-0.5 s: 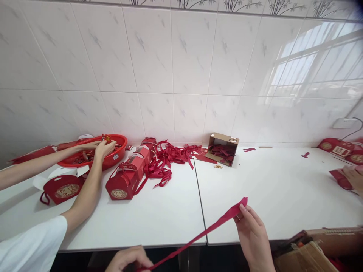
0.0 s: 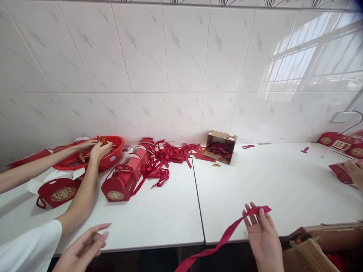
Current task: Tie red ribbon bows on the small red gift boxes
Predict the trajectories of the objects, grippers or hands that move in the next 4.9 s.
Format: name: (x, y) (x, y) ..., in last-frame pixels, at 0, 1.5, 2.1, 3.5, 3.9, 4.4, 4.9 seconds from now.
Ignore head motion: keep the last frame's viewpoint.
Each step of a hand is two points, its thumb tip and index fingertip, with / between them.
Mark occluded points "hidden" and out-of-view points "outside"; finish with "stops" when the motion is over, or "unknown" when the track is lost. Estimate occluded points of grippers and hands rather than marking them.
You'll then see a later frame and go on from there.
red satin ribbon: (218, 246) (234, 243) (211, 245) (194, 236) (188, 226) (194, 250) (196, 251)
small red gift box with cord handles: (119, 185) (176, 222) (177, 223) (180, 225) (176, 223) (176, 232) (179, 230)
right hand: (259, 208)/(257, 207) (231, 213)/(230, 210) (197, 207)/(203, 219) (184, 204)/(182, 197) (203, 196)/(199, 196) (171, 205)/(170, 213) (168, 211)/(165, 217)

